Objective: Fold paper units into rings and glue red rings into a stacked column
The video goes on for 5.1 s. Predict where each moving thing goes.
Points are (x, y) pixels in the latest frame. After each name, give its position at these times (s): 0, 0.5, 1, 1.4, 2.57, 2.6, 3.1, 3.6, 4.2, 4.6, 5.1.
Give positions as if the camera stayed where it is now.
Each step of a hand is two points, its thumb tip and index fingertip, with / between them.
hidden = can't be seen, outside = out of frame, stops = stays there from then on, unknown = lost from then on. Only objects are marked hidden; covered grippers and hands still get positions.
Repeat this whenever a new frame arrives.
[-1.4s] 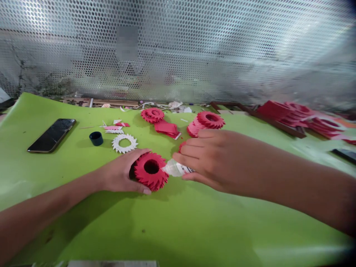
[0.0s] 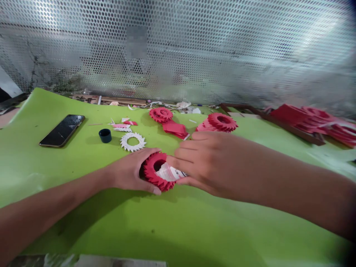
clear glue bottle: (184, 173) (180, 167) (176, 161) (174, 157) (203, 142) (208, 143) (266, 139) (270, 140) (275, 141) stops
red serrated paper ring: hidden hidden hidden hidden (204, 156) (204, 156) (204, 156) (204, 156) (204, 156) (179, 149) (165, 160)
left hand: (161, 197)/(162, 153) (163, 196)/(159, 151) (163, 197)/(157, 152) (163, 196)/(157, 151) (161, 197)/(157, 151) (161, 197)/(157, 151) (159, 195)/(155, 149) (159, 195)/(154, 149) (160, 195)/(156, 150) (160, 196)/(152, 138) (163, 187)/(160, 140)

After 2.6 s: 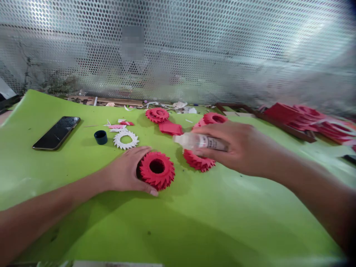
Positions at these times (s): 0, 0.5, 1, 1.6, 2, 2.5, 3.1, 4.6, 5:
clear glue bottle: (203, 142) (260, 137) (263, 138) (268, 140) stops
red serrated paper ring: (200, 156) (200, 156) (200, 156) (200, 155) (174, 149) (161, 160) (157, 167) (167, 166) (169, 168)
left hand: (158, 198)/(154, 151) (155, 196)/(152, 150) (156, 196)/(150, 150) (157, 195)/(153, 151) (157, 197)/(148, 139) (159, 188)/(156, 140) (144, 181)/(147, 155) (156, 184)/(152, 141) (161, 186)/(159, 151)
right hand: (193, 150)/(189, 137) (254, 134)/(262, 133) unknown

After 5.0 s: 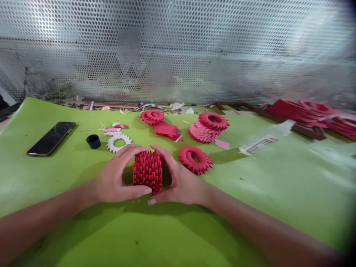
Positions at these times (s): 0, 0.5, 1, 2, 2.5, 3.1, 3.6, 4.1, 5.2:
stacked column of red paper rings: (146, 171) (146, 171) (144, 171) (150, 184) (149, 186) (149, 181) stops
red serrated paper ring: (159, 171) (158, 171) (157, 171) (151, 182) (150, 182) (150, 178) stops
left hand: (151, 190)/(150, 153) (150, 185)/(149, 152) (150, 190)/(149, 152) (150, 215)/(150, 157) (148, 217)/(150, 158) (151, 213)/(147, 157) (148, 213)/(150, 159) (152, 217)/(152, 161) (156, 216)/(149, 159)
right hand: (148, 207)/(146, 146) (146, 205)/(145, 150) (146, 202)/(145, 146) (156, 200)/(152, 153) (151, 178)/(146, 157) (154, 176)/(150, 153) (151, 196)/(146, 156) (153, 205)/(147, 161) (152, 202)/(146, 163)

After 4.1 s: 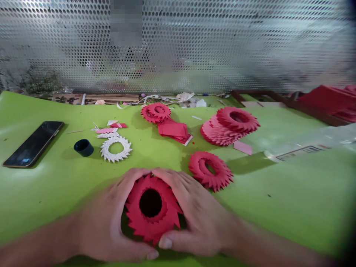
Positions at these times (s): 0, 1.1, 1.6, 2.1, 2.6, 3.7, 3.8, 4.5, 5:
stacked column of red paper rings: (152, 206) (151, 206) (151, 206) (151, 205) (153, 207) (153, 199) stops
red serrated paper ring: (152, 205) (151, 203) (151, 203) (151, 203) (153, 204) (152, 183) (154, 181) (153, 178) (155, 177)
left hand: (155, 255)/(154, 175) (160, 259)/(151, 171) (156, 238)/(149, 174) (161, 247)/(151, 170) (164, 246)/(151, 169) (151, 222)/(138, 156) (152, 222)/(137, 155) (145, 209)/(147, 177) (148, 211)/(148, 175)
right hand: (156, 253)/(148, 174) (155, 253)/(147, 177) (150, 243)/(148, 178) (152, 255)/(148, 176) (157, 243)/(149, 176) (162, 236)/(154, 188) (161, 223)/(156, 185) (165, 213)/(159, 179) (165, 213)/(163, 171)

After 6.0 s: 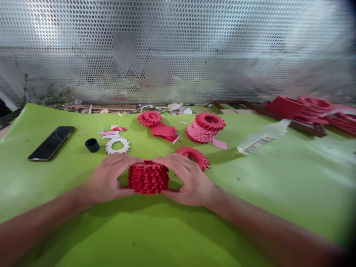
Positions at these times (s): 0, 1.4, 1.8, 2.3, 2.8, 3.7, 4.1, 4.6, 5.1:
clear glue bottle: (263, 138) (263, 138) (263, 138) (263, 138) (264, 138) (172, 133) (169, 139) stops
red serrated paper ring: (149, 164) (148, 174) stops
left hand: (142, 188)/(143, 163) (137, 167)/(142, 152) (139, 191)/(154, 161) (144, 205)/(161, 183) (136, 189)/(151, 162) (123, 145)/(131, 152) (125, 148)/(132, 156) (131, 160)/(135, 153) (148, 198)/(145, 150)
right hand: (157, 184)/(153, 161) (154, 181)/(141, 160) (250, 116)/(238, 99) (315, 143)/(301, 143) (257, 134)/(264, 134) (177, 133)/(158, 130) (167, 146)/(158, 133) (168, 143)/(157, 137) (166, 146)/(155, 142)

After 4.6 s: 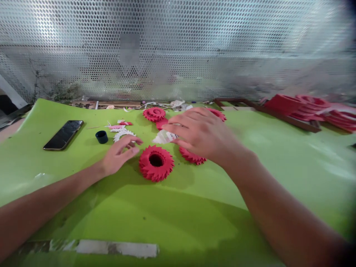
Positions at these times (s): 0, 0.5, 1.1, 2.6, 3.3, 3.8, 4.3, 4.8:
clear glue bottle: (177, 131) (177, 131) (180, 129) (175, 139) (181, 142) (183, 144) (189, 148) (193, 153)
left hand: (141, 149)/(143, 144) (156, 182)/(152, 141) (154, 186)/(152, 144) (152, 184)/(152, 148) stops
right hand: (174, 134)/(164, 129) (173, 136)/(163, 132) (176, 135)/(164, 138) (168, 142)/(164, 140) (171, 148)/(173, 144) (175, 149)/(177, 146) (181, 152)/(186, 151) (185, 154)/(189, 155)

